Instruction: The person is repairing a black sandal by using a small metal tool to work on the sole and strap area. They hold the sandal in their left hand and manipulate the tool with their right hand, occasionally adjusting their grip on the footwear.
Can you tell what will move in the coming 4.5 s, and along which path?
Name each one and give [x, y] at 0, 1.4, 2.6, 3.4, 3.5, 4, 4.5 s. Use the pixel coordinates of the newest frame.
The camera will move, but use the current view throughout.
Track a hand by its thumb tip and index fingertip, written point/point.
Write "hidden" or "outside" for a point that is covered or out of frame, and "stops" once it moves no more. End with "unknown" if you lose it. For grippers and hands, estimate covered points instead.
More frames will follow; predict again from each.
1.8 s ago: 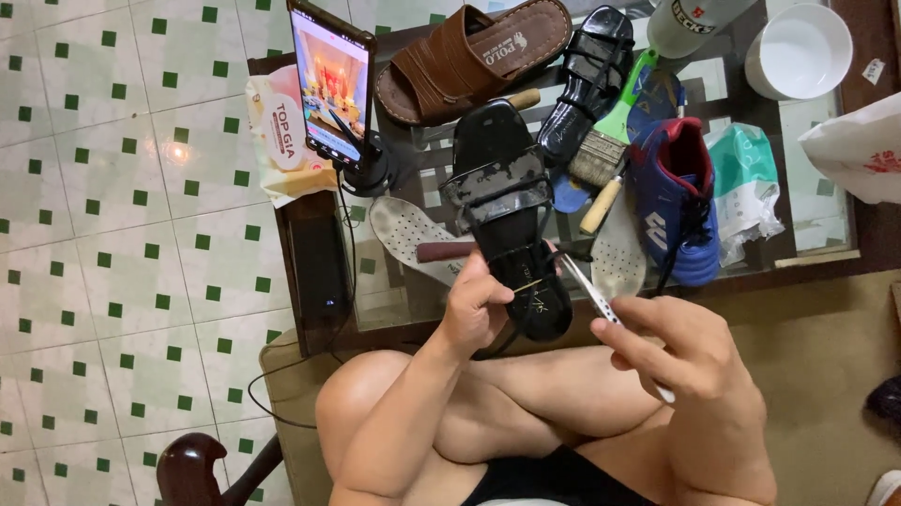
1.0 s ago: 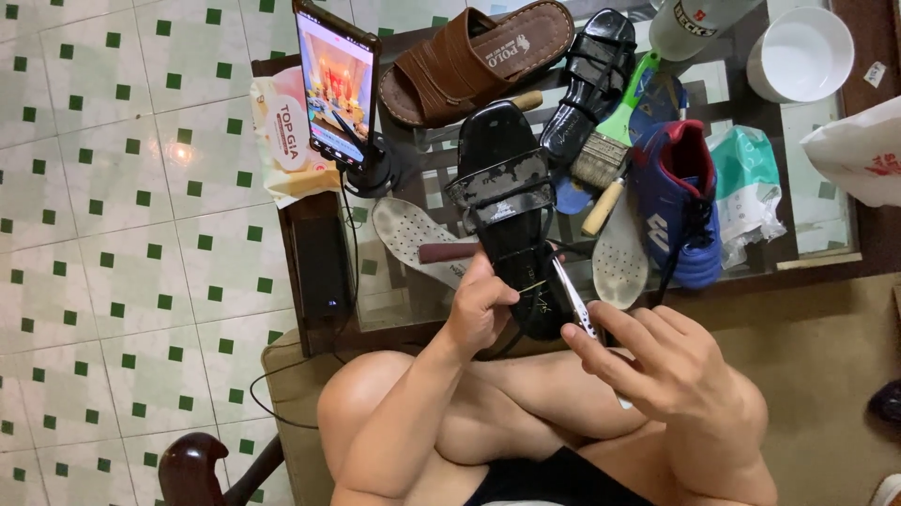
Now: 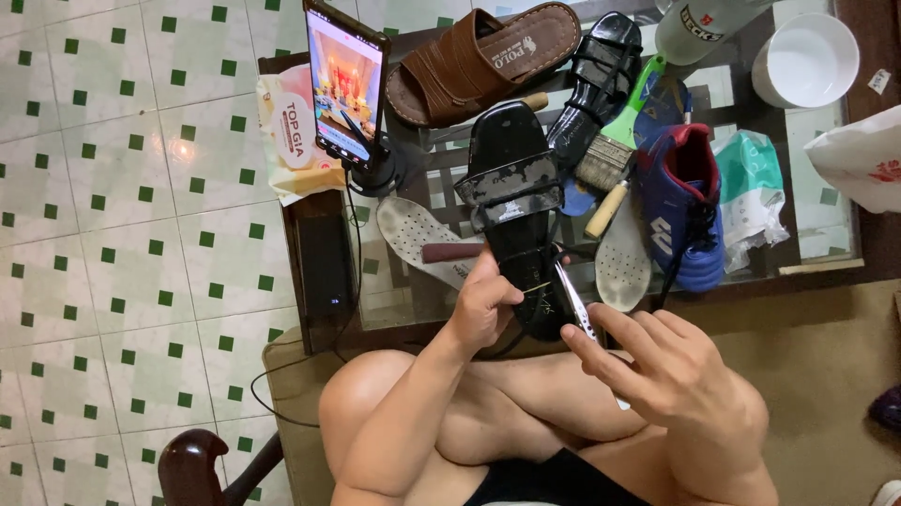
black sandal with peeling straps: [517, 216] [541, 229] [514, 210] [543, 232] [543, 231] [531, 216] [568, 204]
metal tweezers: [588, 330] [615, 349] [667, 229] hidden hidden hidden [608, 229]
left hand: [512, 299]/[537, 230] [527, 317]/[544, 244] [493, 292]/[528, 227] [523, 311]/[552, 257] [521, 306]/[547, 255] [545, 278]/[543, 235] [415, 211]/[396, 175]
right hand: [596, 336]/[569, 321] [588, 331]/[583, 318] [664, 265]/[647, 263] [702, 217]/[698, 217] [701, 218]/[715, 201] [578, 278]/[574, 261] [589, 258]/[575, 277]

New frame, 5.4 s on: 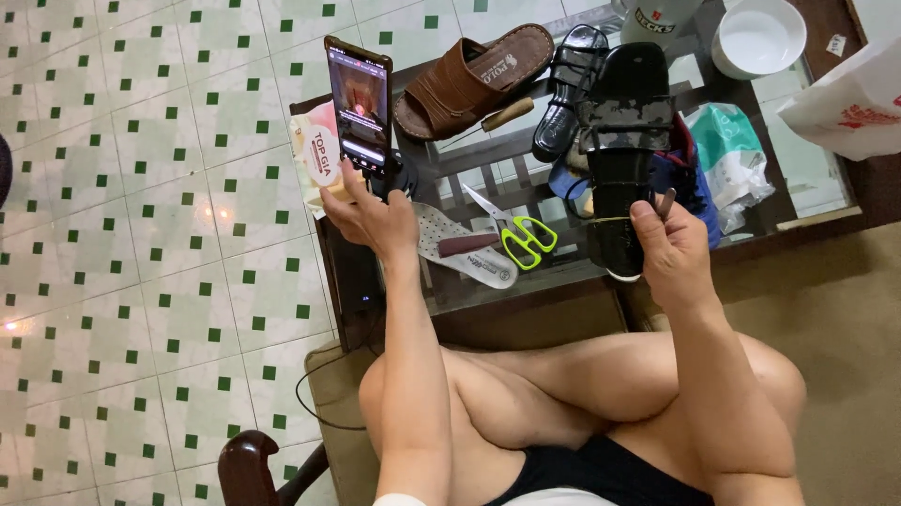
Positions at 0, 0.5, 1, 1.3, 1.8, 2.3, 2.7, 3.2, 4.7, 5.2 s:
black sandal with peeling straps: [625, 159] [618, 157] [612, 164] [552, 190] [547, 197] [574, 182] [563, 180] [536, 190] [521, 186] [538, 194]
metal tweezers: [664, 205] [651, 201] [643, 207] hidden hidden hidden hidden hidden hidden hidden
left hand: [392, 202]/[350, 163] [394, 204]/[351, 165] [432, 211]/[415, 179] [555, 238]/[558, 231] [553, 250]/[553, 244] [597, 282]/[550, 228] [592, 285]/[546, 241] [534, 247]/[538, 222] [523, 252]/[522, 210] [522, 261]/[531, 228]
right hand: [648, 210]/[633, 216] [637, 207]/[624, 213] [627, 212]/[615, 226] [571, 238]/[567, 258] [563, 247]/[570, 270] [587, 220]/[574, 240] [578, 229]/[579, 256] [562, 238]/[563, 265] [582, 228]/[570, 223] [575, 231]/[552, 235]

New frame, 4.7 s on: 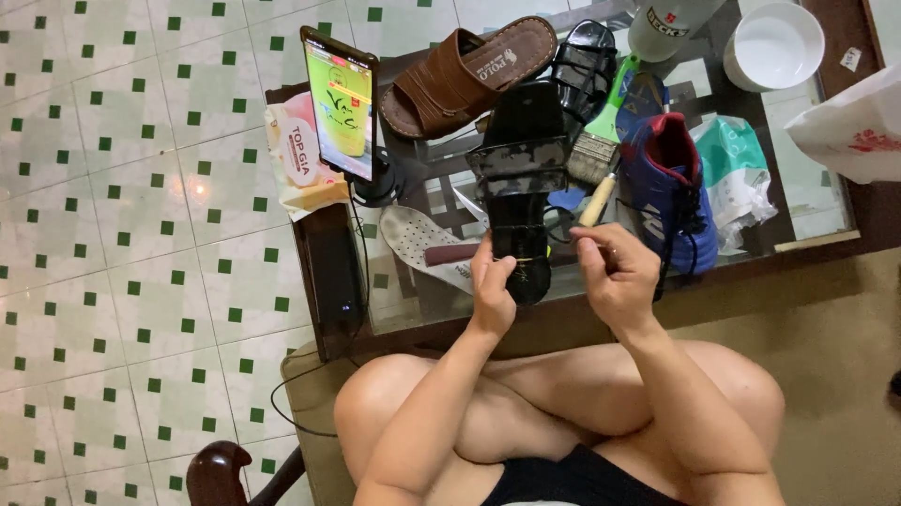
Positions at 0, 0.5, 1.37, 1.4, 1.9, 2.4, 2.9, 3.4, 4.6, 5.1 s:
black sandal with peeling straps: [521, 188] [538, 197] [551, 206] [548, 206] [524, 194] [533, 203] stops
metal tweezers: hidden hidden hidden hidden [560, 325] [596, 253] [598, 256] [589, 256] [574, 260] [576, 259]
left hand: [519, 261]/[520, 214] [518, 269]/[529, 234] [533, 271]/[534, 260] [530, 270]/[531, 260] [545, 274]/[530, 247] [536, 280]/[527, 234] [533, 277]/[533, 236] [558, 293]/[541, 247] [541, 268]/[507, 226] [526, 254]/[536, 262]
right hand: [584, 240]/[571, 235] [576, 243]/[552, 247] [551, 269]/[548, 268] [548, 278]/[545, 276] [542, 319]/[542, 313] [560, 267]/[556, 259] [556, 270]/[554, 263] [552, 273]/[549, 260] [549, 273]/[546, 251] [539, 272]/[538, 252]

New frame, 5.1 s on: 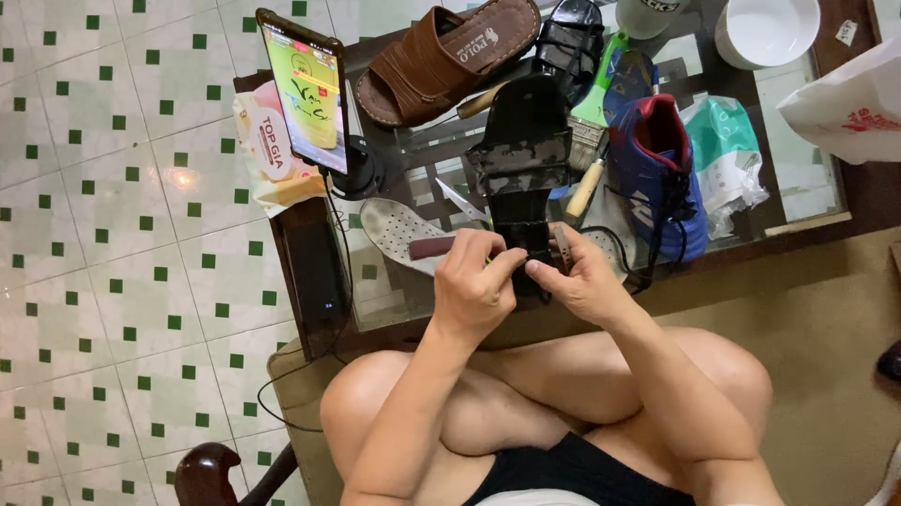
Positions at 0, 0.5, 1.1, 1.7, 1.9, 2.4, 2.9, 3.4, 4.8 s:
black sandal with peeling straps: [522, 190] [518, 190] [522, 194] [523, 204] [523, 201] [511, 197] [511, 198] [524, 194] [543, 193]
metal tweezers: [563, 249] [554, 246] [555, 257] [672, 262] [681, 286] [615, 282] [610, 272] [605, 278] [570, 288]
left hand: [511, 248]/[521, 256] [508, 249]/[500, 262] [527, 278]/[510, 278] [528, 284]/[512, 279] [528, 287]/[512, 278] [525, 285]/[507, 277] [526, 281]/[511, 278] [536, 287]/[520, 282] [540, 273]/[528, 278]
right hand: [526, 264]/[524, 242] [526, 265]/[523, 248] [540, 285]/[539, 263] [656, 235]/[604, 249] [712, 293]/[627, 270] [612, 289]/[590, 275] [615, 279]/[587, 272] [595, 289]/[574, 278] [560, 267]/[549, 261]

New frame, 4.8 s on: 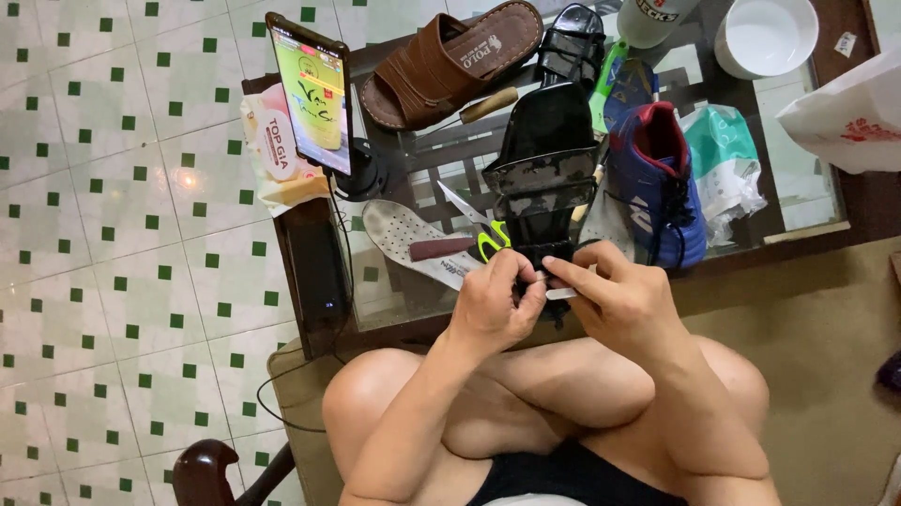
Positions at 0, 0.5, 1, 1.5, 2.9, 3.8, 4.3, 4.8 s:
black sandal with peeling straps: [545, 197] [543, 195] [547, 194] [530, 198] [522, 198] [475, 204] [476, 201] [486, 205]
metal tweezers: [570, 292] [567, 319] [567, 337] [683, 299] [602, 292] [588, 303] [583, 290] [606, 297]
left hand: [540, 277]/[529, 282] [546, 280]/[540, 283] [552, 293]/[544, 292] [536, 285]/[527, 285] [533, 284]/[485, 217] [505, 281]/[498, 230] stops
right hand: [561, 271]/[549, 265] [570, 267]/[565, 267] [567, 274]/[570, 276] [693, 302]/[646, 254] [615, 319]/[569, 284] [602, 318]/[553, 292] [597, 288]/[554, 282] [630, 308]/[573, 289]

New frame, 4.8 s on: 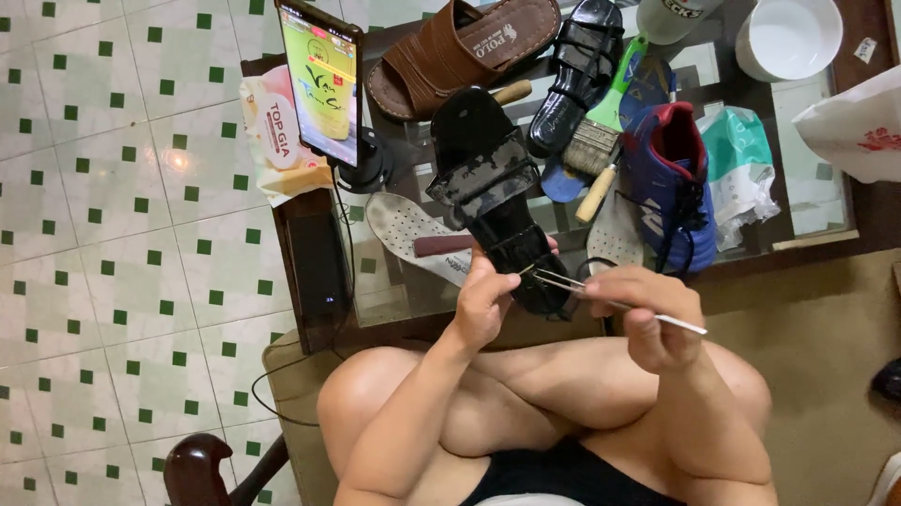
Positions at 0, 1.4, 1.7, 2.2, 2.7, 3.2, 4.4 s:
black sandal with peeling straps: [496, 201] [504, 203] [504, 202] [501, 201] [505, 202] [508, 202] [518, 209]
metal tweezers: [619, 301] [600, 306] [601, 309] [600, 310] [597, 315] [612, 305] [607, 315]
left hand: [515, 280]/[510, 229] [522, 283]/[516, 228] [522, 283]/[517, 231] [522, 283]/[515, 231] [528, 281]/[518, 226] [532, 286]/[522, 229] [531, 289]/[524, 228]
right hand: [645, 313]/[584, 291] [605, 319]/[566, 289] [610, 325]/[568, 290] [604, 325]/[567, 293] [599, 329]/[564, 298] [590, 298]/[563, 285] [592, 318]/[567, 294]

